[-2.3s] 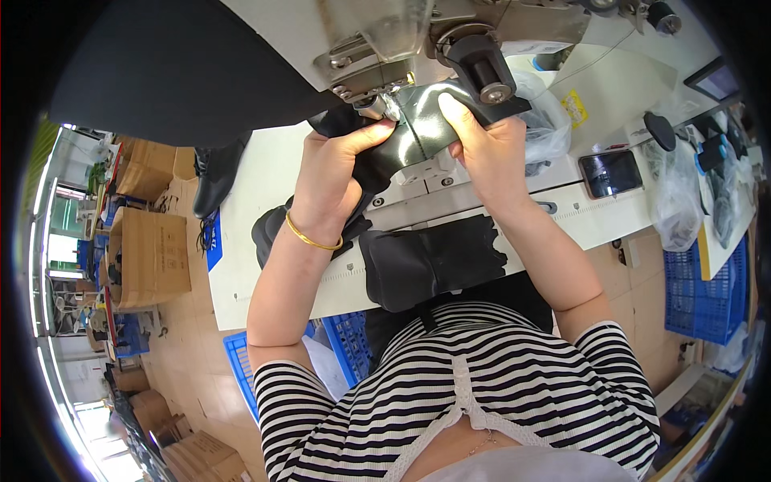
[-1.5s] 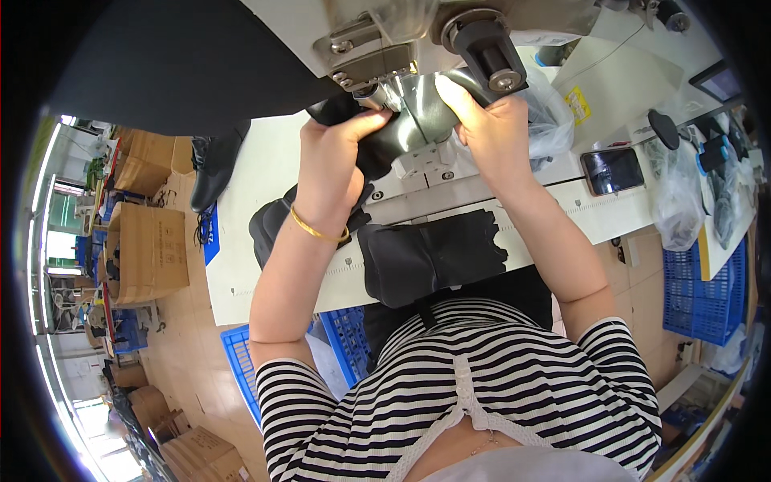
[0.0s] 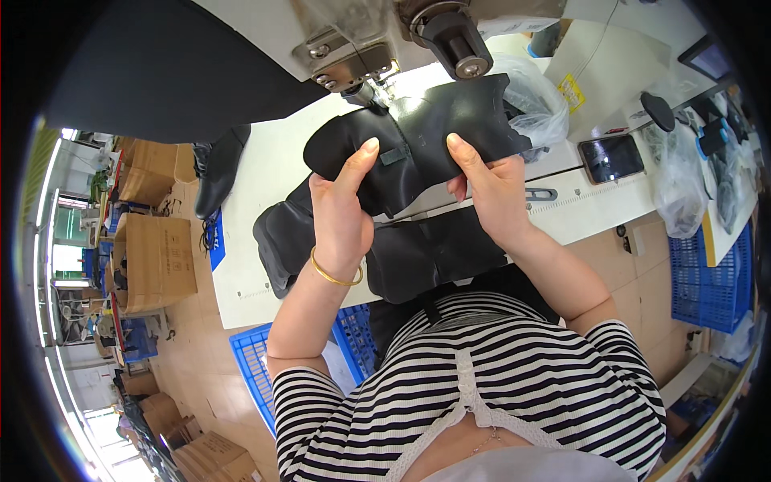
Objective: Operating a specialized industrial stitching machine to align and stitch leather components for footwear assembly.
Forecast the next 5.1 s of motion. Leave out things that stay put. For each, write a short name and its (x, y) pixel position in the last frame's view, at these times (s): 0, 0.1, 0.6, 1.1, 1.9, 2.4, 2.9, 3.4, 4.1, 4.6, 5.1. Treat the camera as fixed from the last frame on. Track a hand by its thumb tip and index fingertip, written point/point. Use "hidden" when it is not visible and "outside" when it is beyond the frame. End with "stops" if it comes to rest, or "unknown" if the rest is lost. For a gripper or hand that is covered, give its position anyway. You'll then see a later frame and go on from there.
black leather boot upper: (410, 145) (408, 146) (405, 229) (403, 244) (398, 231) (413, 237) (428, 216) (424, 223) (430, 227) (425, 225) (421, 228)
left hand: (371, 145)/(371, 135) (370, 151)/(372, 140) (366, 225)/(366, 200) (372, 231)/(386, 223) (389, 237)/(382, 215) (400, 245)/(392, 221) (425, 228)/(405, 198) (422, 234)/(407, 211) (428, 237)/(417, 211) (417, 217)/(407, 199) (408, 243)/(400, 225)
right hand: (455, 137)/(447, 162) (453, 139)/(447, 165) (566, 142)/(572, 120) (674, 78)/(713, 69) unknown

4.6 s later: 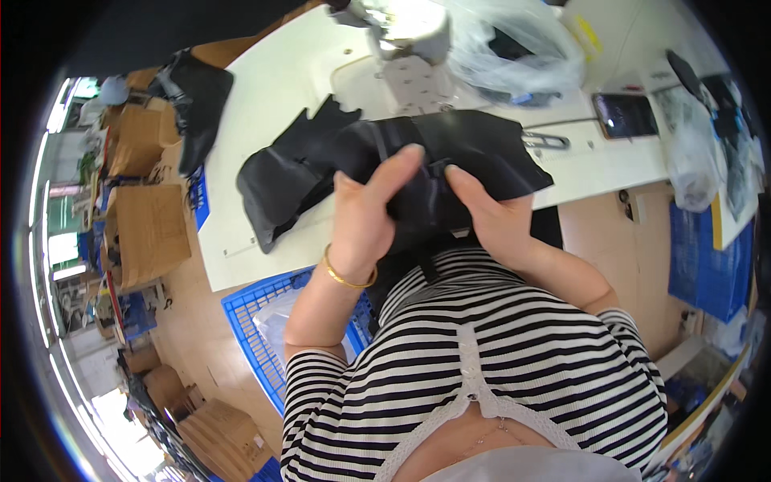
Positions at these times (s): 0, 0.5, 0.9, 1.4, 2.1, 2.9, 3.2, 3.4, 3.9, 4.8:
black leather boot upper: (431, 166) (425, 171) (339, 185) (283, 184) (302, 190) (460, 172) (466, 161) (464, 156) (457, 154) (417, 95)
left hand: (422, 157)/(411, 136) (411, 187)/(401, 167) (313, 201)/(307, 180) (267, 208)/(266, 197) (294, 201)/(286, 184) (437, 163)/(435, 137) (462, 174)/(453, 139) (456, 166)/(449, 136) (430, 153)/(425, 124) (397, 113)/(397, 91)
right hand: (454, 176)/(450, 157) (439, 176)/(444, 144) (361, 186)/(355, 157) (312, 191)/(301, 161) (321, 194)/(318, 178) (479, 181)/(479, 158) (480, 178)/(478, 160) (477, 175)/(476, 157) (470, 171)/(466, 150) (482, 93)/(467, 99)

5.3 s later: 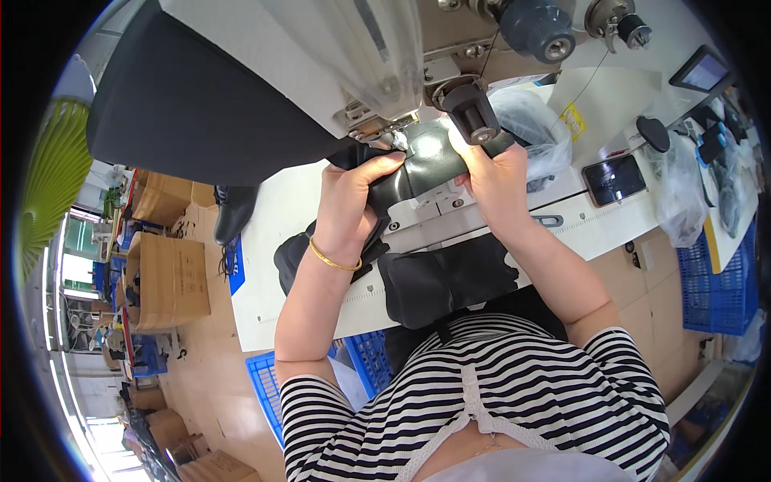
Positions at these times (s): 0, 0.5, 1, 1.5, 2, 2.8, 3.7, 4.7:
black leather boot upper: (416, 157) (415, 156) (414, 155) (417, 154) (415, 153) (414, 217) (328, 245) (334, 247)
black leather boot upper: (446, 280) (446, 280) (446, 280) (446, 280) (446, 280) (446, 280) (427, 281) (453, 273)
left hand: (396, 158)/(395, 150) (394, 156)/(389, 147) (396, 155)/(391, 148) (396, 154)/(393, 148) (390, 151)/(387, 145) (401, 232)/(393, 213) (295, 262)/(281, 253) (428, 276)/(430, 263)
right hand: (458, 136)/(449, 135) (454, 129)/(447, 133) (454, 129)/(444, 132) (454, 130)/(447, 138) (451, 130)/(447, 140) (461, 214)/(454, 210) (425, 279)/(425, 243) (516, 139)/(520, 135)

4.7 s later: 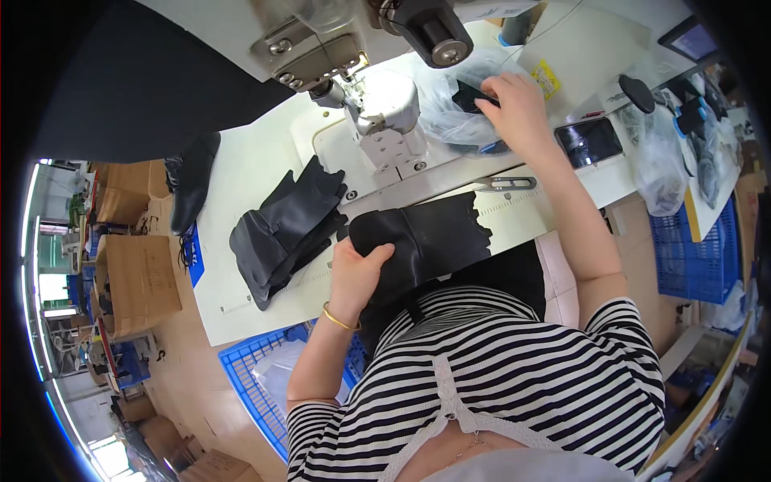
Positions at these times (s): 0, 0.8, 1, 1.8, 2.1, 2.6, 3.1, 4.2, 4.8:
black leather boot upper: (419, 241) (410, 246) (410, 244) (421, 234) (425, 235) (432, 233) stops
small black pull tab: (484, 96) (405, 246) (406, 244) (423, 248) (426, 245) (431, 244) (433, 245) (430, 244) (421, 244)
right hand: (483, 96)/(487, 92) (419, 245)/(420, 239) (416, 239)/(420, 232) (439, 243)/(431, 227) (436, 245)/(432, 226) (441, 244)/(438, 228) (441, 245)/(438, 231) (436, 247)/(438, 235) (447, 240)/(440, 229)

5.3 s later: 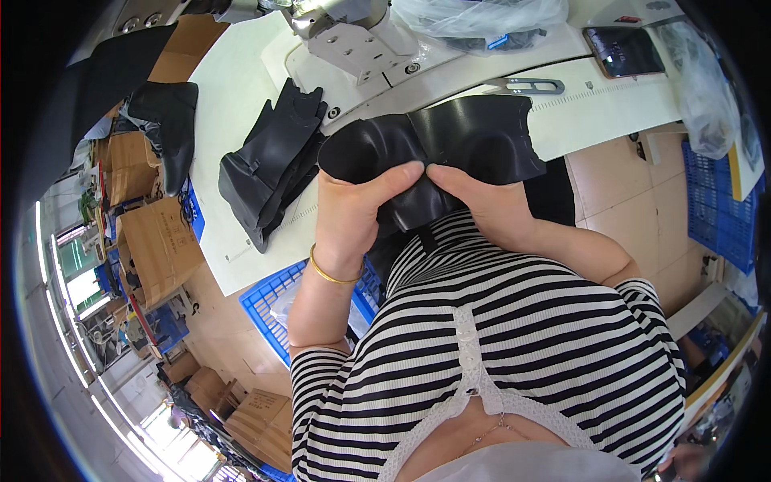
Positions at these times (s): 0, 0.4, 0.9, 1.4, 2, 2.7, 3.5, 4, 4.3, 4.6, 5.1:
black leather boot upper: (428, 153) (428, 155) (428, 160) (425, 155) (424, 157) (403, 132) (327, 12) stops
small black pull tab: (425, 169) (423, 172) (421, 175) (420, 175) (420, 174) (390, 146) (308, 20) stops
left hand: (413, 169)/(404, 137) (405, 172)/(395, 142) (412, 175)/(400, 142) (408, 174)/(398, 147) (408, 174)/(394, 145) (381, 148)/(366, 117) (293, 28)/(290, 20) (289, 20)/(289, 10) stops
right hand: (437, 173)/(434, 155) (437, 181)/(433, 160) (432, 189)/(431, 173) (435, 180)/(433, 158) (436, 185)/(430, 163) (454, 117)/(447, 105) outside outside outside outside outside

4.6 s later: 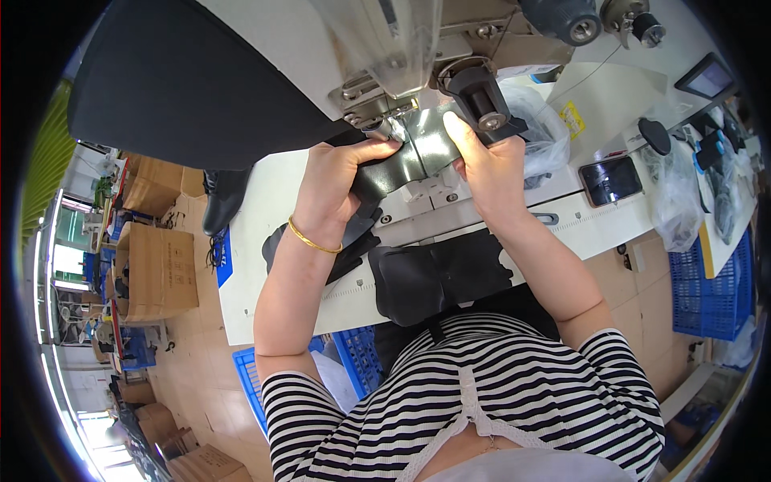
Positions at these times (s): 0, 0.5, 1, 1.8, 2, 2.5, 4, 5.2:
black leather boot upper: (417, 145) (418, 146) (416, 142) (429, 218) (430, 227) (431, 237) (441, 245) (443, 240)
small black pull tab: (402, 145) (403, 145) (399, 142) (420, 227) (419, 240) (431, 243) (442, 245) (441, 244)
left hand: (388, 144)/(389, 132) (391, 144)/(387, 135) (384, 139)/(388, 135) (410, 236)/(403, 208) (419, 248)/(416, 223) (428, 251)/(419, 221) (436, 251)/(430, 226) (419, 229)/(419, 214)
right hand: (448, 118)/(443, 123) (452, 119)/(445, 131) (448, 115)/(443, 123) (450, 219)/(446, 199) (444, 240)/(441, 218) (441, 253)/(441, 235) (451, 251)/(450, 238) (452, 247)/(453, 234)

